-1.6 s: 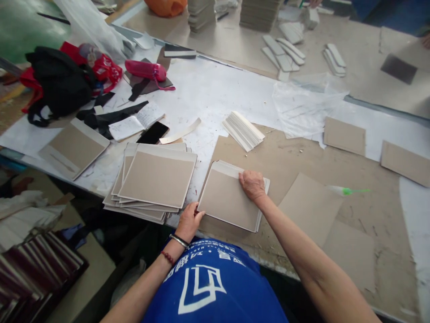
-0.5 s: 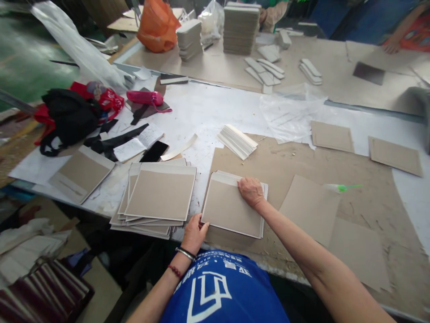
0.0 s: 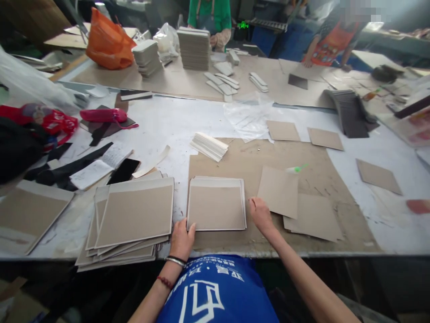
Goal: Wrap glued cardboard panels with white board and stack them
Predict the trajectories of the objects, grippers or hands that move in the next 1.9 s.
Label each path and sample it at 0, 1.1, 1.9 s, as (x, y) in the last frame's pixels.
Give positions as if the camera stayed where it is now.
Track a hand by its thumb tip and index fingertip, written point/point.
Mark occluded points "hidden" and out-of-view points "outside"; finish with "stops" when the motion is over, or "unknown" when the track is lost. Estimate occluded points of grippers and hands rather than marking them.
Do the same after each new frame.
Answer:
cardboard panel glued on white board: (216, 205) (221, 208) (196, 203)
left hand: (193, 224)/(190, 220) (200, 221)/(201, 220) (172, 217)/(177, 216)
right hand: (251, 200)/(247, 203) (247, 213)/(242, 213) (226, 206)/(223, 204)

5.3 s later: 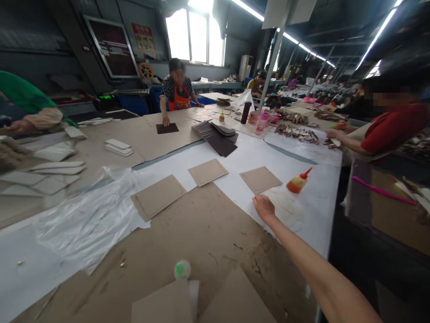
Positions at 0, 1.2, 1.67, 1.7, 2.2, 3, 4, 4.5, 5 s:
brown cardboard panel: (261, 179) hidden hidden hidden hidden hidden outside hidden hidden

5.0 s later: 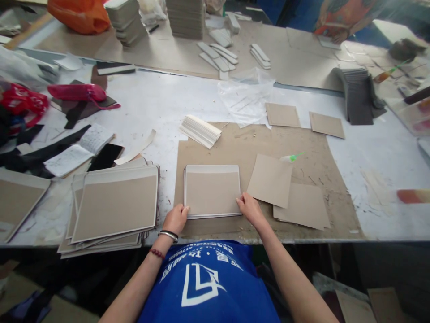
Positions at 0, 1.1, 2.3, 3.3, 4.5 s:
left hand: (188, 207)/(185, 216) (188, 207)/(186, 215) (188, 208)/(186, 217) (187, 208)/(186, 217) (184, 211)/(200, 199)

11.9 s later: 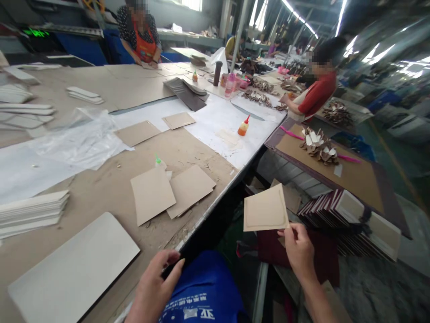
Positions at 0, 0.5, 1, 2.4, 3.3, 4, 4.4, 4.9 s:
brown cardboard panel: (266, 210) (170, 232) (98, 278) (57, 290) (73, 278) (74, 278) (74, 278) (78, 277)
left hand: (185, 261)/(180, 258) (168, 234)/(162, 250) (106, 276)/(102, 301) outside outside outside outside outside
right hand: (287, 227)/(285, 229) (193, 252)/(189, 254) (101, 315)/(110, 320) (106, 255)/(118, 250) (115, 248)/(127, 243) (118, 248)/(126, 244) (120, 247)/(126, 245) (122, 247)/(126, 245)

